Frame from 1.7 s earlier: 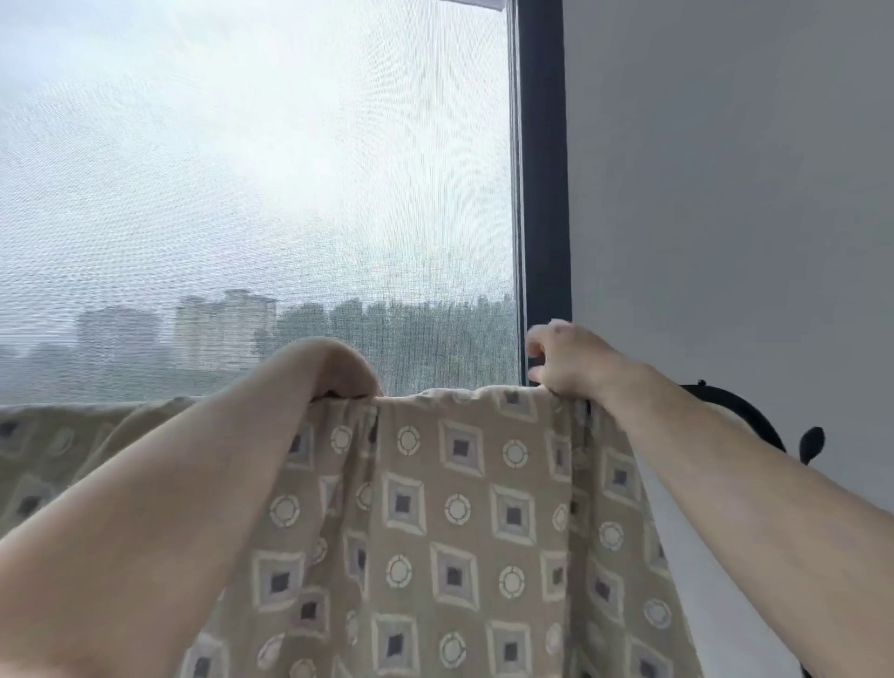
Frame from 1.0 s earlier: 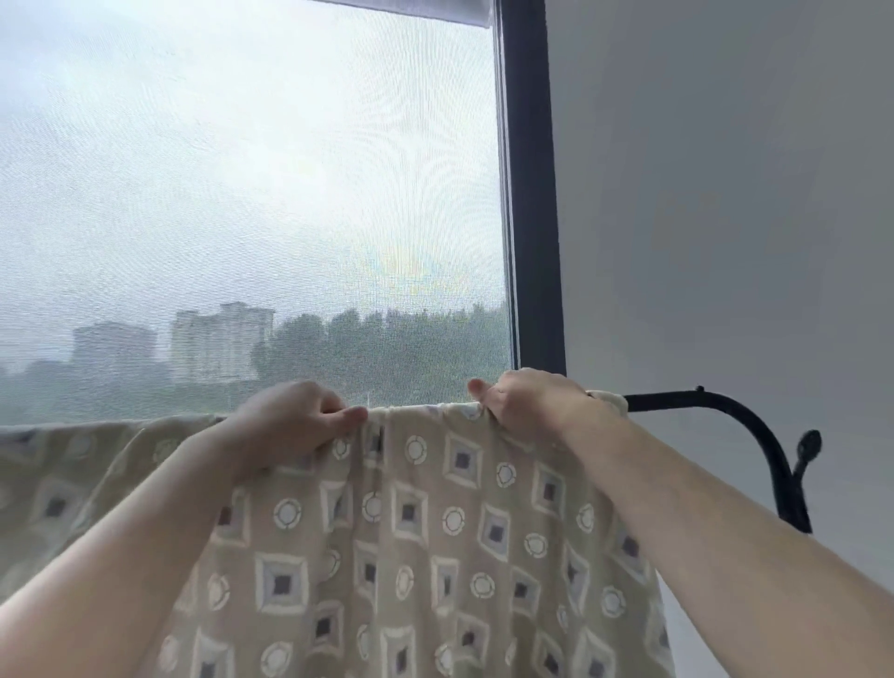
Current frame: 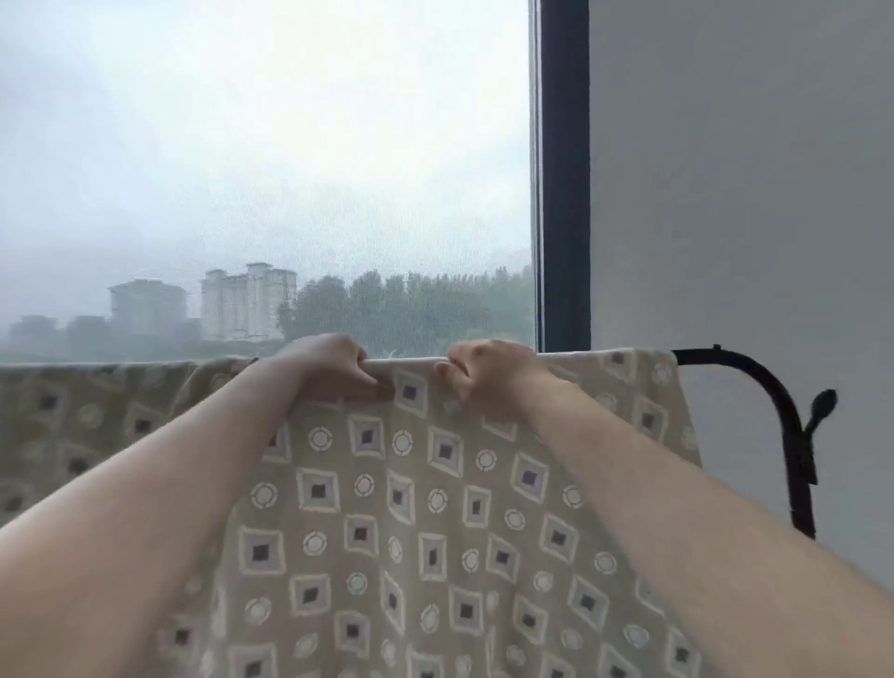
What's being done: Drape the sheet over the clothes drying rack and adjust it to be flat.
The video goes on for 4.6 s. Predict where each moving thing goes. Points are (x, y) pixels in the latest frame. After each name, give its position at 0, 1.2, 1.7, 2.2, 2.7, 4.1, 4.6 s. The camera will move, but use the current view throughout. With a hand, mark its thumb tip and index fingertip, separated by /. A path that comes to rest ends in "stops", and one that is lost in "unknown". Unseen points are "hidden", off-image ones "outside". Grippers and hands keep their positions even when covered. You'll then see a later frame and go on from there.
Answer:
beige diamond-patterned sheet: (370, 531) (150, 476) (102, 479) (72, 496) outside outside outside
left hand: (393, 393)/(364, 395) (81, 365)/(59, 387) outside outside outside outside outside
right hand: (440, 363)/(461, 382) (223, 354)/(264, 384) (218, 352)/(263, 384) outside outside outside outside

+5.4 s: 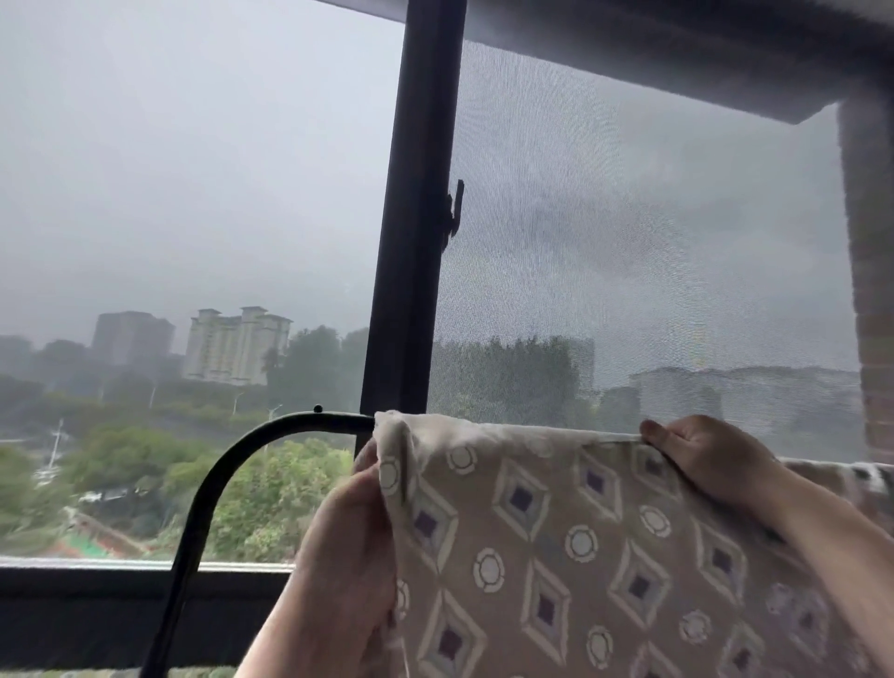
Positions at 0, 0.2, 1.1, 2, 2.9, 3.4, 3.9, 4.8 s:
beige diamond-patterned sheet: (608, 559) (595, 557) (580, 556) (616, 592) (586, 582) (579, 575) (591, 568) (601, 590)
left hand: (409, 473)/(414, 444) (419, 445)/(411, 429) (389, 505)/(393, 519) (374, 394)/(370, 412) (379, 463)/(378, 481) (348, 380)/(349, 385) (397, 398)/(378, 413) (421, 400)/(381, 439)
right hand: (636, 420)/(667, 468) (627, 420)/(669, 471) (628, 424)/(672, 473) (618, 421)/(640, 454) (521, 439)/(545, 460) (518, 430)/(546, 457) (539, 411)/(562, 436) (509, 446)/(542, 458)

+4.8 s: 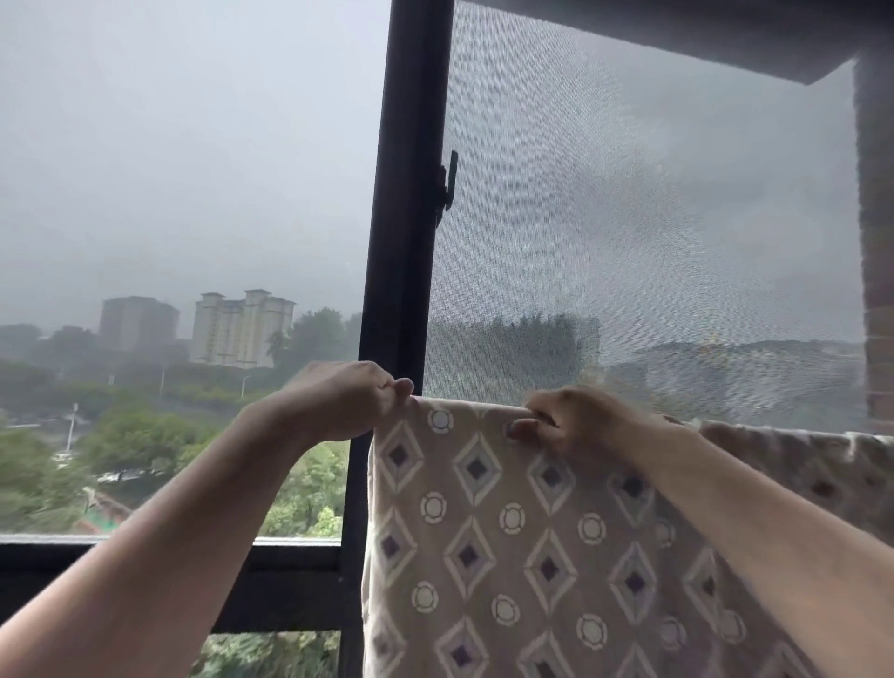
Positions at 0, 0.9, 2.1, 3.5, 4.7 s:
beige diamond-patterned sheet: (594, 559) (650, 554) (816, 562) outside outside
left hand: (416, 377)/(377, 416) (527, 420)/(469, 422) (778, 445)/(713, 449) outside/(873, 471) outside
right hand: (503, 421)/(538, 433) (572, 428)/(615, 443) (857, 443)/(867, 460) outside outside

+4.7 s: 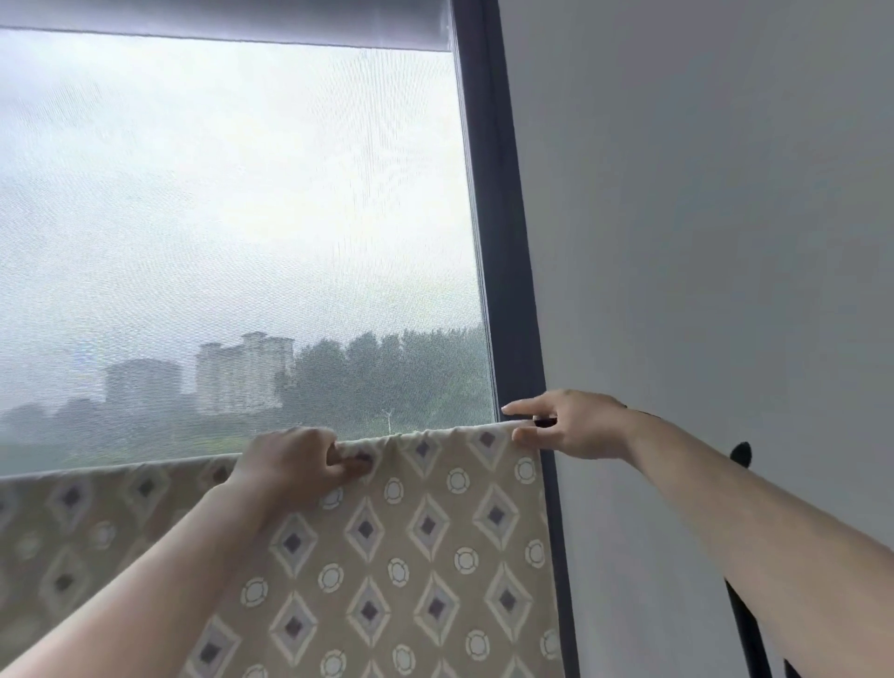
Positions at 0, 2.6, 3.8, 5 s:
beige diamond-patterned sheet: (356, 566) hidden outside outside

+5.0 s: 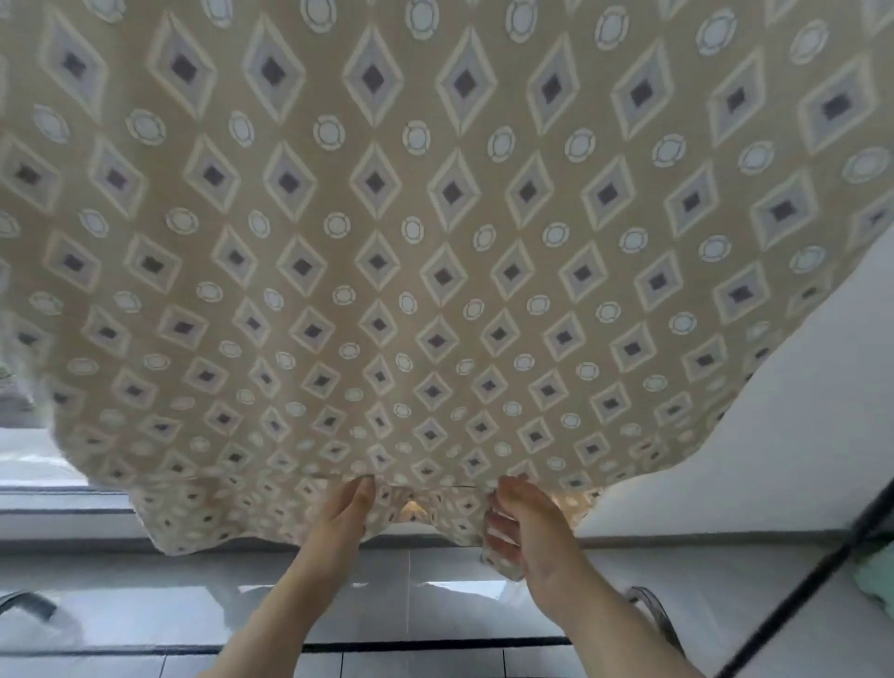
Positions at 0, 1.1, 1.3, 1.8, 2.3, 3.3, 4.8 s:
beige diamond-patterned sheet: (426, 252) (481, 334) (493, 373) (537, 387) (511, 385) (549, 413) (566, 401)
left hand: (376, 472)/(379, 471) (521, 483)/(527, 475) (525, 461)/(530, 462) (546, 463)/(536, 437) (543, 484)/(549, 480) (600, 546)/(624, 541) (589, 503)/(591, 508)
right hand: (496, 493)/(489, 486) (565, 486)/(564, 463) (566, 525)/(570, 514) (529, 528)/(516, 506) (559, 503)/(545, 500) (615, 501)/(598, 493) (573, 544)/(566, 547)

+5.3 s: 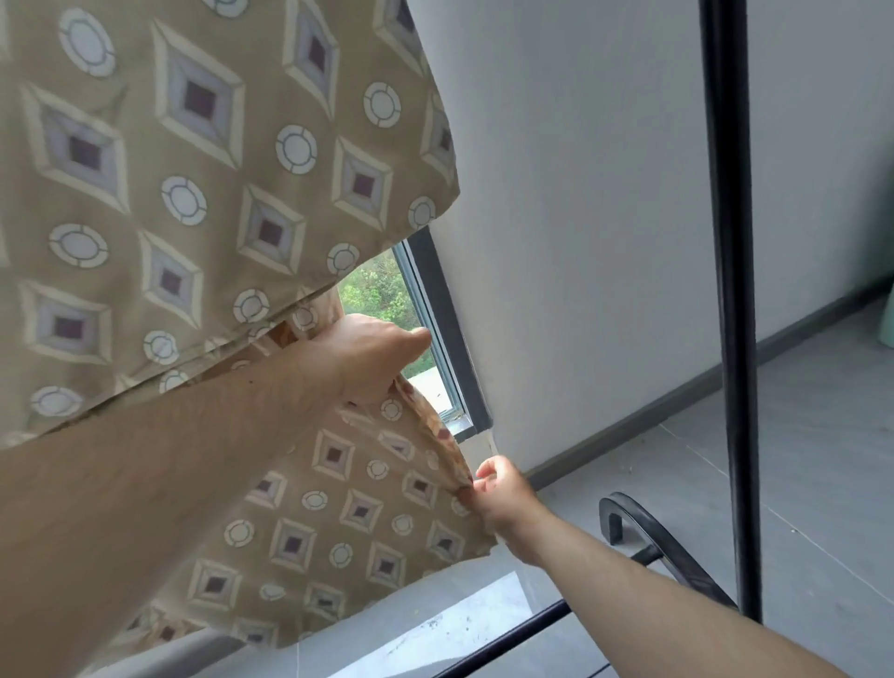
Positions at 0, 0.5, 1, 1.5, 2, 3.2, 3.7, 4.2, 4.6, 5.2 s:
beige diamond-patterned sheet: (196, 224) (133, 196) outside outside outside outside outside outside (14, 362) outside
left hand: (387, 374)/(402, 359) (372, 200)/(374, 209) (344, 261)/(370, 258) outside outside outside outside outside outside/(21, 515) outside
right hand: (444, 492)/(465, 484) (465, 495)/(485, 534) (374, 337)/(374, 322) (289, 212)/(295, 218) outside (94, 471)/(112, 457) (153, 487)/(153, 483) (189, 479)/(198, 472) (210, 445)/(259, 439) (233, 435)/(238, 413)

